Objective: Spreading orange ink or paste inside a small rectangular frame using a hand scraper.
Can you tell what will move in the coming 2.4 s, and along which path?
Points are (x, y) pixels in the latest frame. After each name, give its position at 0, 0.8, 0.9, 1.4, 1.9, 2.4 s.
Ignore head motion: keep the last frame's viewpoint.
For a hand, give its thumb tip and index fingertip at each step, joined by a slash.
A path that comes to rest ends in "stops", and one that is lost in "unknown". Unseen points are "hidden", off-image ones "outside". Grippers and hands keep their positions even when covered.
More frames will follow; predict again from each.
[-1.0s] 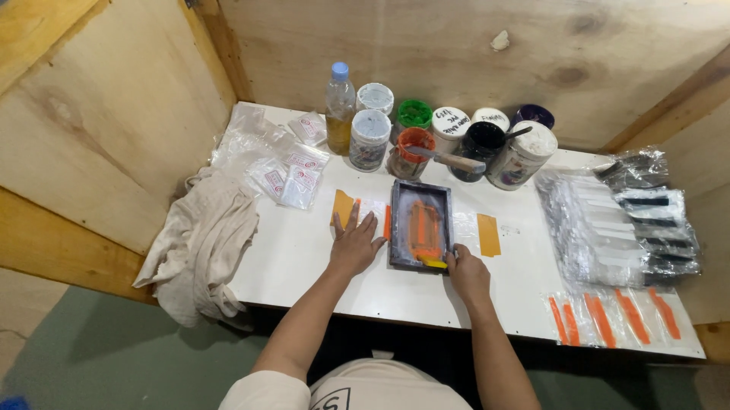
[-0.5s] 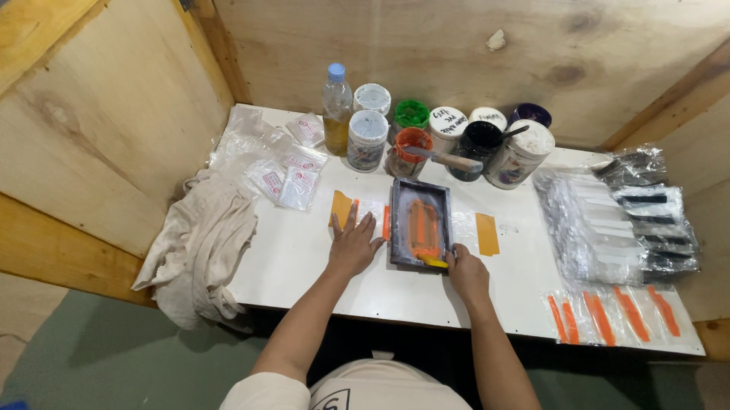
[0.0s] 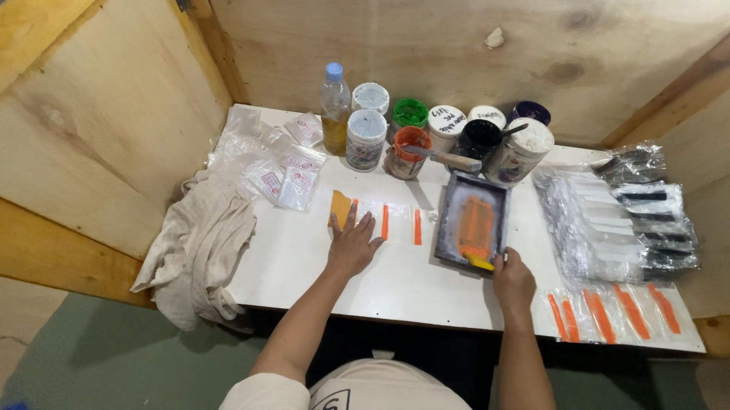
dark rectangular screen-printing frame: (473, 223) (454, 220) (453, 219) (454, 223) stops
right hand: (499, 257)/(506, 251) (484, 246)/(491, 240) (484, 245)/(490, 240) stops

